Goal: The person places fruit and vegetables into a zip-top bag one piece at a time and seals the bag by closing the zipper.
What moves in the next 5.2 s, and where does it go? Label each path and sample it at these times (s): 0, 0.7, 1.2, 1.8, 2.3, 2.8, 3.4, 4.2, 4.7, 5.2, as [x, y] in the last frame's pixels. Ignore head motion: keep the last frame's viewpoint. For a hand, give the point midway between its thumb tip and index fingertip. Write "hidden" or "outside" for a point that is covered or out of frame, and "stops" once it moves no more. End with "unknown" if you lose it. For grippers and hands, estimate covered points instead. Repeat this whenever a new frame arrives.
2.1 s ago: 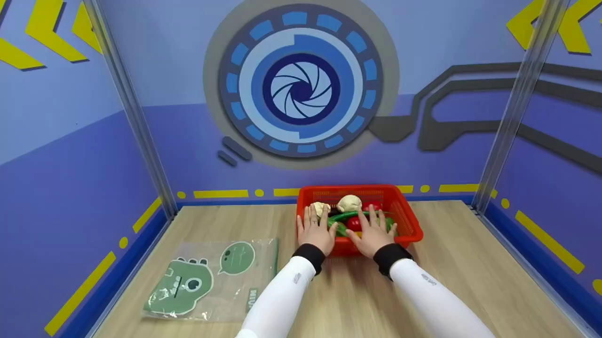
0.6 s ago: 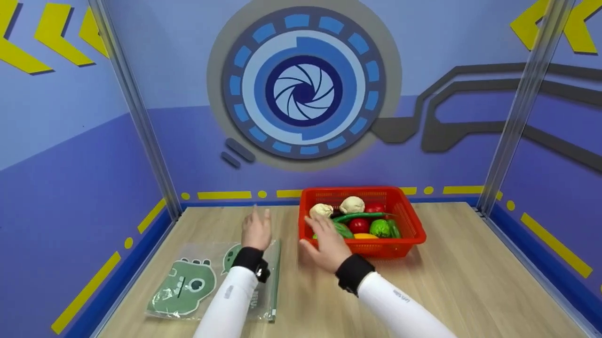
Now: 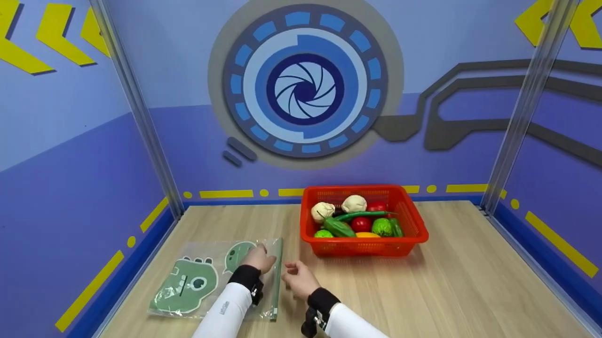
clear zip-top bag with green dinosaur print: [218, 279] [220, 278] [221, 278] [228, 282] [232, 282] [236, 285] [242, 284] [245, 284] [254, 276] [261, 275]
red plastic basket: [363, 221] [363, 221] [363, 221] [363, 221] [363, 221] [363, 221] [363, 221] [364, 222] [366, 235] [371, 254]
left hand: [273, 256] [281, 271] [277, 267] [283, 261] [270, 256] [268, 244] [274, 244] [274, 236] [279, 233] [286, 233]
right hand: [287, 272] [286, 278] [287, 276] [282, 272] [287, 274] [293, 277] [320, 257] [347, 246] [349, 264] [350, 292]

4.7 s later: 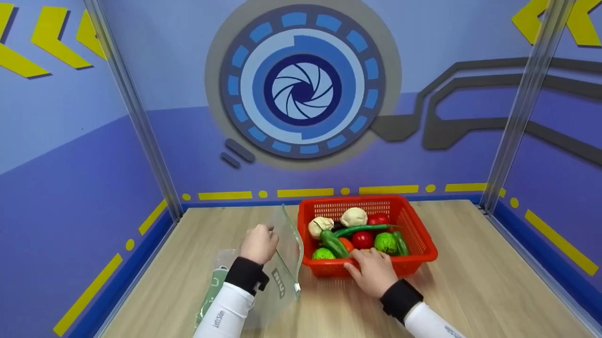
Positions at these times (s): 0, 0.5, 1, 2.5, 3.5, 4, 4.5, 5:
red plastic basket: [365, 236] [370, 255] [374, 263] stops
cream-white garlic-like bulb: [354, 217] [354, 217] [354, 217] [353, 239] [352, 236] [351, 224] [321, 221] [307, 237]
left hand: [277, 234] [285, 235] [290, 234] [293, 234] [294, 234] [295, 232] [295, 232] [290, 238]
right hand: [348, 265] [349, 293] [348, 293] [350, 239] [350, 241] [347, 227] [316, 222] [303, 240]

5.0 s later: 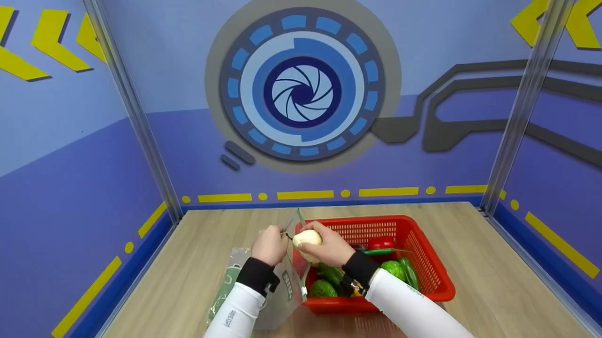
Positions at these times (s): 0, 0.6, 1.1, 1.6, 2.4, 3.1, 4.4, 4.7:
clear zip-top bag with green dinosaur print: [263, 281] [263, 281] [260, 281] [264, 282] [275, 278] [259, 251] [270, 263] [272, 267]
cream-white garlic-like bulb: [308, 240] [297, 250] hidden hidden hidden [268, 263] hidden hidden
left hand: [290, 241] [292, 234] [295, 234] [294, 233] [289, 229] [256, 199] [288, 217] [297, 222]
right hand: [303, 242] [301, 253] [294, 246] [293, 243] [299, 244] [280, 233] [308, 244] [317, 242]

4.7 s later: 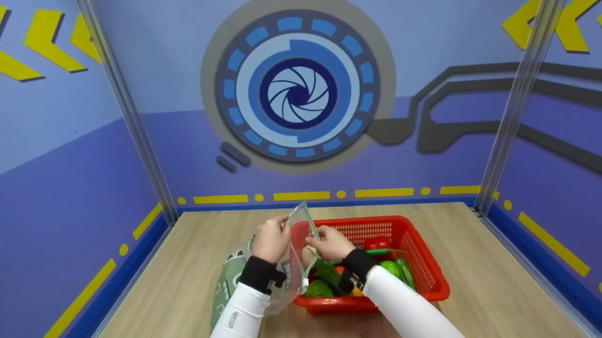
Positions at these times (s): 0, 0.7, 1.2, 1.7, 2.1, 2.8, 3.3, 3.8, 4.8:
cream-white garlic-like bulb: [312, 254] [312, 254] [312, 254] [314, 253] [327, 241] [345, 218] [346, 210] [317, 213] hidden
right hand: [314, 242] [342, 236] [324, 246] [305, 256] [328, 241] [342, 220] [341, 211] [311, 212] unknown

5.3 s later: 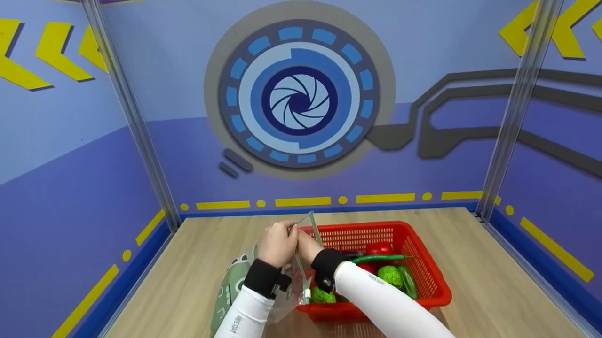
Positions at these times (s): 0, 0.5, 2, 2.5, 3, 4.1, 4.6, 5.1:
green gourd with stem: [341, 280] [341, 280] [341, 280] [341, 280] [349, 283] [339, 229] [307, 244] [298, 262]

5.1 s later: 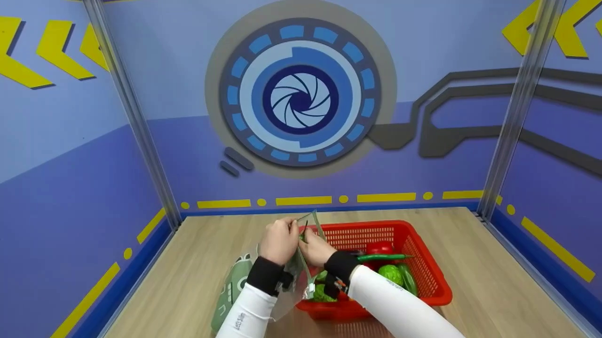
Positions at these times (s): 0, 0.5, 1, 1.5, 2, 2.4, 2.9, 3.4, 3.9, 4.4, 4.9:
long green chili pepper: [371, 257] [371, 257] [371, 257] [371, 257] [371, 257] [371, 257] [355, 258] [353, 245] [369, 212] [356, 236] [358, 233]

